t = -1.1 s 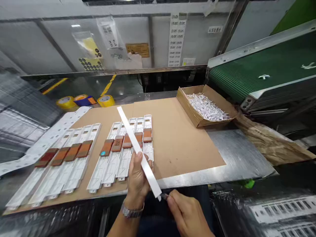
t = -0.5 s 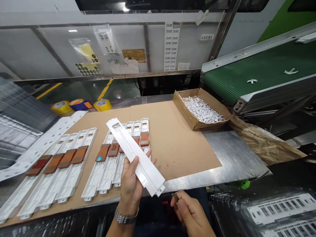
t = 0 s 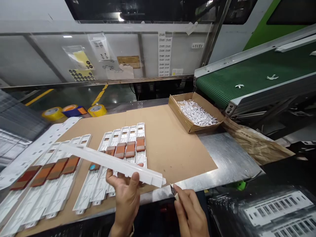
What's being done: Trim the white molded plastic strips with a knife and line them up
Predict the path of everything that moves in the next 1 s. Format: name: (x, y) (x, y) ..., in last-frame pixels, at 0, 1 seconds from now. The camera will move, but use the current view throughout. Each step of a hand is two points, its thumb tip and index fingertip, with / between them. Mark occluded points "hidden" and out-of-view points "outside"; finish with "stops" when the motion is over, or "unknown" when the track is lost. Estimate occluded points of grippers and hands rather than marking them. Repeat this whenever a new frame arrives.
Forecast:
white molded plastic strip: (115, 164) (108, 166)
small trimming knife: (174, 192) (167, 193)
right hand: (178, 203)/(174, 186) (171, 203)/(168, 185)

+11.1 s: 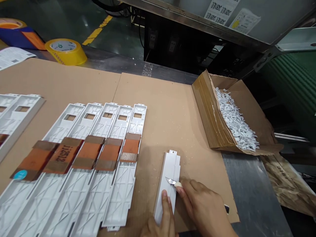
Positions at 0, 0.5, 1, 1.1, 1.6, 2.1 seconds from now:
small trimming knife: (177, 184) (177, 180) (177, 177) (177, 178) (179, 179) (178, 180)
right hand: (181, 187)/(183, 190) (182, 181)/(185, 181) (183, 178)/(186, 180) (182, 178)/(187, 181) (182, 180)/(186, 181) (181, 181)/(184, 184)

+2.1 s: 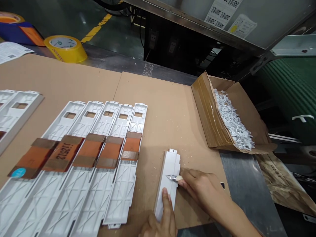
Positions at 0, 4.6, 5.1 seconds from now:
white molded plastic strip: (165, 199) outside outside

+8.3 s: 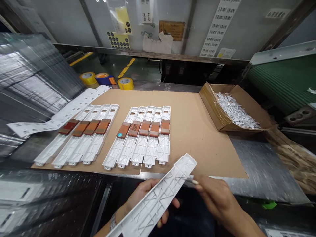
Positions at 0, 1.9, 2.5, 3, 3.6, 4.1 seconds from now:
white molded plastic strip: (154, 203) (87, 169) (92, 140) (108, 131) (115, 144) (111, 146)
small trimming knife: (195, 182) (174, 140) stops
orange-brown block with blue sticker: (124, 130) (124, 130) (124, 131) (124, 125) (107, 142) (108, 156)
right hand: (199, 185)/(197, 192) (110, 158)/(102, 153) (125, 134)/(122, 122) (123, 129)/(123, 127) (116, 150)/(100, 128) (110, 142)/(117, 123)

